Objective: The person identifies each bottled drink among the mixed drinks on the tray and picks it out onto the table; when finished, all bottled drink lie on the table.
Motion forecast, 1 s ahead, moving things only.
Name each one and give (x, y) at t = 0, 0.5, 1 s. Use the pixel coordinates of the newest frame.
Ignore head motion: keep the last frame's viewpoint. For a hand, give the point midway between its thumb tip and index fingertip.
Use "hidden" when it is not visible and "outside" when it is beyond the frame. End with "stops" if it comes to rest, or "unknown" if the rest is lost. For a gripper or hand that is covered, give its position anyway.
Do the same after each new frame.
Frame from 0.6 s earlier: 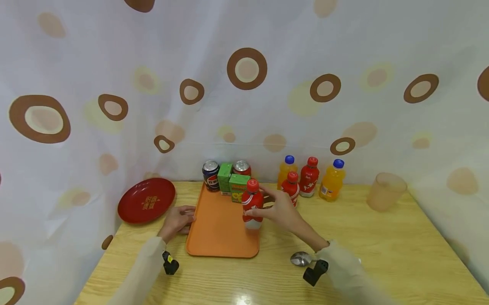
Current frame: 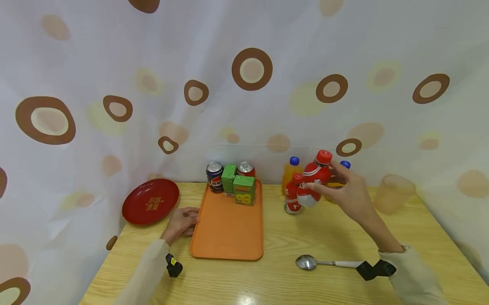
red drink bottle with red cap: (315, 179) (324, 198) (322, 198)
right hand: (318, 172) (329, 190) (326, 189)

